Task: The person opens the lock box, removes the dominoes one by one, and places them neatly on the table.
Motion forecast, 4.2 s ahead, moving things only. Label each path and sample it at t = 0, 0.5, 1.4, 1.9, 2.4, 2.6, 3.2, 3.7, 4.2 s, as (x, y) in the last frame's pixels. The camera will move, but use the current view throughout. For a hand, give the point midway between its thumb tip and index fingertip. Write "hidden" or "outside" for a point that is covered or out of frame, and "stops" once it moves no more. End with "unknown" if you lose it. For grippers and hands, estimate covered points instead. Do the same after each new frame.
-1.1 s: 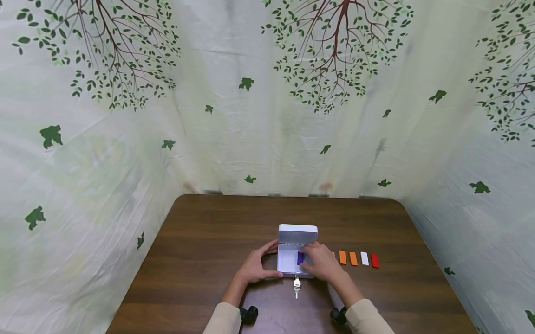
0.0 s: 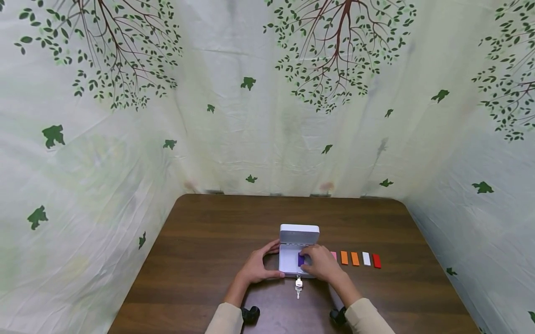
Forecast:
purple domino: (301, 260) (302, 259) (315, 251) (337, 249) (358, 251) (367, 252) (389, 260) stops
right hand: (293, 262) (293, 260) (307, 252) (329, 251) (350, 253) (359, 254) (380, 261) stops

